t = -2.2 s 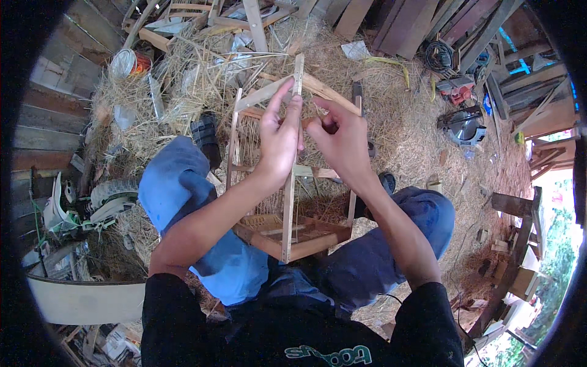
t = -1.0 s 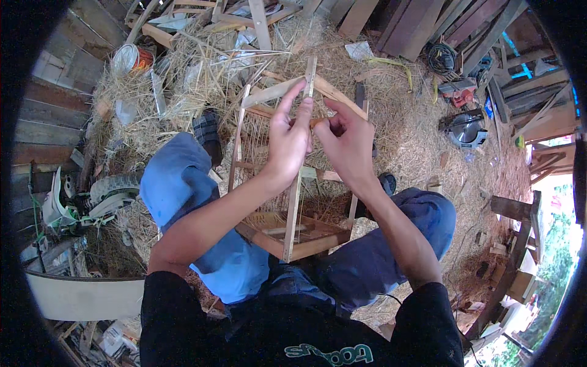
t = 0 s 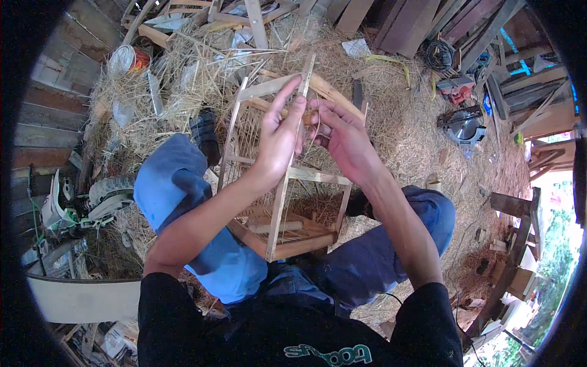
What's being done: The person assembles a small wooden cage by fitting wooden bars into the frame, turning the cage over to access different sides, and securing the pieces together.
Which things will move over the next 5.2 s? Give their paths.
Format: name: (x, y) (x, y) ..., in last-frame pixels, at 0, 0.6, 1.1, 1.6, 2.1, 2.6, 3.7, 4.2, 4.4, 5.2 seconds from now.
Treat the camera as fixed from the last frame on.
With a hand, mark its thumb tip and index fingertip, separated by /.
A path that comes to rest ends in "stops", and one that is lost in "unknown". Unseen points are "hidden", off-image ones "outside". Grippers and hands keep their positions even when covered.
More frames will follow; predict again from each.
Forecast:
small wooden cage frame: (290, 167) (287, 169) (291, 170) (293, 169) (293, 167) (293, 169) (298, 156) (300, 157) (295, 157) (294, 152)
thin wooden bar: (309, 147) (306, 148) (308, 149) (310, 150) (309, 149) (308, 152) (303, 146) (305, 148) (304, 148) (288, 143)
left hand: (301, 100)/(300, 83) (297, 100)/(297, 84) (303, 106)/(303, 88) (306, 104)/(304, 88) (309, 101)/(306, 84) (309, 106)/(306, 87) (309, 89)/(299, 67) (307, 94)/(297, 72) (307, 92)/(298, 69) (285, 72)/(280, 59)
right hand: (323, 108)/(310, 105) (319, 109)/(306, 107) (318, 109)/(307, 110) (319, 110)/(309, 110) (320, 110)/(310, 109) (312, 120)/(310, 123) (306, 121)/(300, 126) (305, 121)/(303, 130) (306, 121)/(304, 130) (299, 166)/(311, 154)

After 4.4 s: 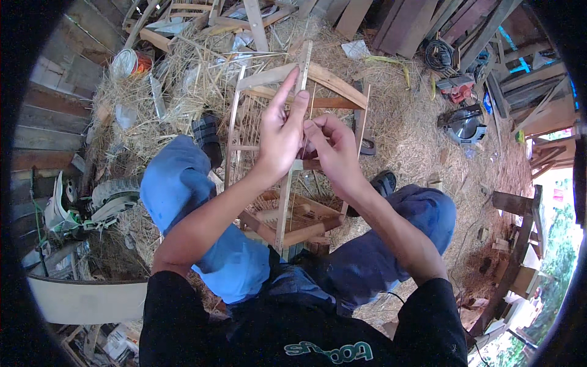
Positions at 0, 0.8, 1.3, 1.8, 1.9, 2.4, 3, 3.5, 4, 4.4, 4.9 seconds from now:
small wooden cage frame: (295, 158) (294, 153) (362, 118) (355, 123) (354, 120) (352, 121) (353, 121) (344, 124) (347, 115) (339, 124) (321, 133)
thin wooden bar: (304, 149) (288, 144) hidden hidden hidden hidden hidden hidden hidden hidden hidden
left hand: (306, 94)/(297, 72) (284, 75)/(279, 62) (320, 132)/(320, 116) (322, 127)/(319, 132) (323, 127)/(319, 132) (318, 128)/(318, 134) (319, 135)/(317, 139) (299, 106)/(290, 78) (304, 115)/(290, 84) (322, 134)/(318, 113) (312, 128)/(314, 120)
right hand: (306, 123)/(303, 131) (300, 166)/(312, 155) (346, 116)/(357, 105) (339, 116)/(355, 106) (338, 115)/(354, 103) (339, 121)/(352, 107) (339, 119)/(351, 106) (345, 98)/(347, 98) (350, 99)/(345, 94) (349, 102)/(346, 94) (345, 125)/(338, 107)

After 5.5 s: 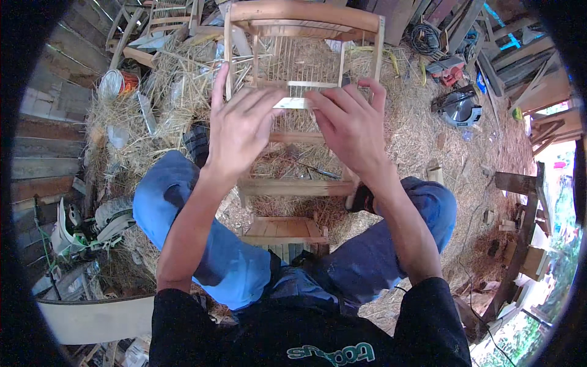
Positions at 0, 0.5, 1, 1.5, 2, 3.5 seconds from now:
small wooden cage frame: (299, 106) (302, 116) (304, 113) (304, 120) (310, 122) (308, 96)
left hand: (273, 111)/(283, 93) (273, 122)/(280, 105) (276, 121)/(284, 105) (282, 121)/(288, 101) (270, 99)/(244, 79) (267, 112)/(266, 117)
right hand: (321, 110)/(311, 96) (317, 126)/(310, 111) (318, 127)/(313, 111) (308, 127)/(306, 113) (316, 131)/(313, 119) (335, 114)/(356, 94)

